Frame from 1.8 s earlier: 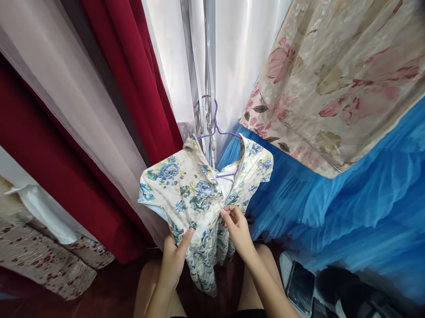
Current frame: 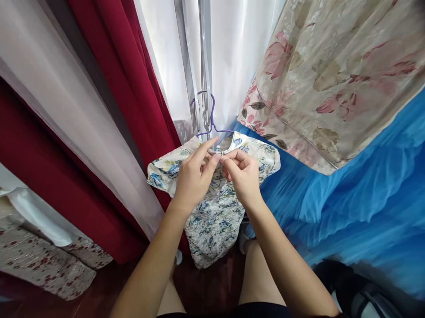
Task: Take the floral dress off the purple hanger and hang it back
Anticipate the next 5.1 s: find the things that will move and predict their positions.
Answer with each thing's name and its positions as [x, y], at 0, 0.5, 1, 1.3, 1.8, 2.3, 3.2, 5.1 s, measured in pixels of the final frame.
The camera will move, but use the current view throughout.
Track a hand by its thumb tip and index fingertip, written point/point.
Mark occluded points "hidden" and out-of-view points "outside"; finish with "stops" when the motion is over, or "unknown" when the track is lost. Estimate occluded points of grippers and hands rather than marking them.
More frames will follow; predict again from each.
white and blue floral dress: [214, 205] [202, 185] [235, 206] [236, 225] [229, 256] [224, 273] [191, 205] [195, 196]
left hand: [215, 159]/[217, 149] [141, 141]/[150, 147] [199, 195]/[203, 201] [225, 196]/[230, 204] [215, 226]/[224, 214] [198, 297]/[192, 275] [158, 157]/[166, 153] [144, 165]/[153, 163]
right hand: [221, 157]/[224, 163] [212, 176]/[216, 181] [258, 186]/[260, 192] [244, 201]/[246, 204] [224, 222]/[223, 244] [238, 238]/[252, 250] [216, 172]/[227, 179] unknown

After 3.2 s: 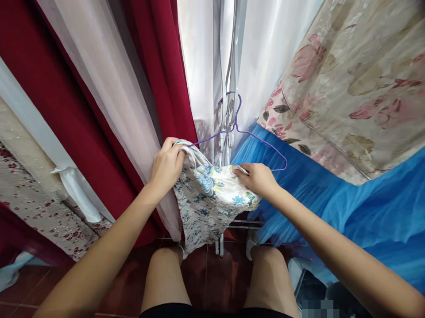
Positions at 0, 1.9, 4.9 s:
left hand: [184, 150]/[190, 147] [169, 157]/[176, 156] [207, 233]/[205, 227]

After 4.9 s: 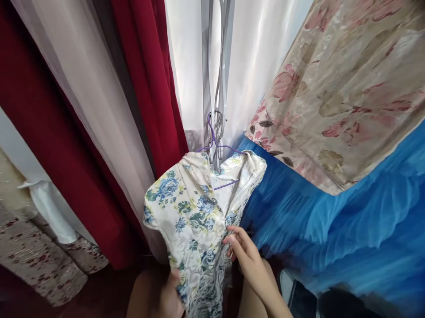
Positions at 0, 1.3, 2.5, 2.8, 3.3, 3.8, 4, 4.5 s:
white and blue floral dress: [198, 221] [202, 207] [206, 200] [215, 220] [234, 252] [237, 268] [227, 252] [182, 224]
left hand: [197, 251]/[196, 244] [210, 243]/[212, 249] unknown
right hand: [230, 235]/[227, 229] [214, 186]/[214, 195] [211, 205]/[215, 211] [236, 210]/[240, 217] [235, 255]/[225, 240] [252, 252]/[241, 239] [250, 223]/[250, 217] [215, 179]/[215, 181]

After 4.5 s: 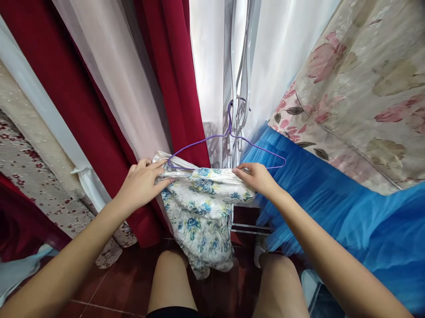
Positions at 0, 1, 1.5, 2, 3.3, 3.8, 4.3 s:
white and blue floral dress: [201, 212] [229, 200] [243, 207] [231, 196] hidden [226, 204] [231, 196]
purple wire hanger: [228, 145] [228, 145] [228, 145] [228, 145] hidden [286, 170] [246, 133]
left hand: [173, 179]/[171, 176] [189, 148]/[181, 139] [182, 157]/[181, 158] [173, 169]/[175, 169] unknown
right hand: [234, 170]/[234, 173] [287, 175]/[292, 181] unknown

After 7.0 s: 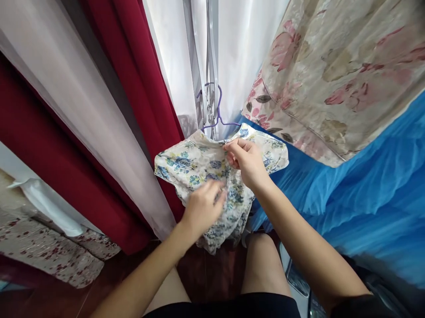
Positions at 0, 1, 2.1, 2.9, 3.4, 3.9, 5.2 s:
white and blue floral dress: [216, 177] [211, 185] [238, 256] [216, 221] [200, 192] [207, 192] [219, 186]
left hand: [225, 192]/[227, 187] [151, 166]/[152, 175] [228, 219]/[234, 214] [165, 207]/[166, 204] [165, 154]/[170, 156] [182, 146]/[181, 147] [165, 160]/[169, 163]
right hand: [225, 147]/[226, 152] [228, 187]/[231, 191] unknown

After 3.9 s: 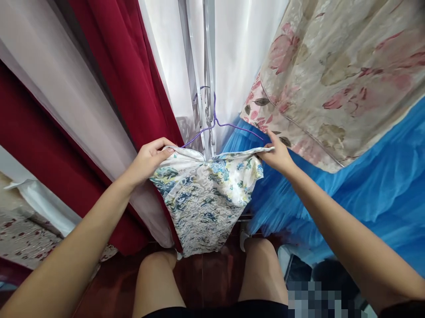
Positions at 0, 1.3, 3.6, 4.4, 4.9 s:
white and blue floral dress: [203, 196] [215, 190] [194, 212] [189, 209] [202, 195]
left hand: [177, 150]/[176, 151] [161, 163]/[165, 166] [192, 247]/[192, 237] [175, 238]/[154, 231] [210, 236]/[212, 245]
right hand: [256, 154]/[262, 134] [279, 147]/[260, 153] [221, 222]/[219, 218] [208, 228]/[215, 241] [210, 214]/[215, 227]

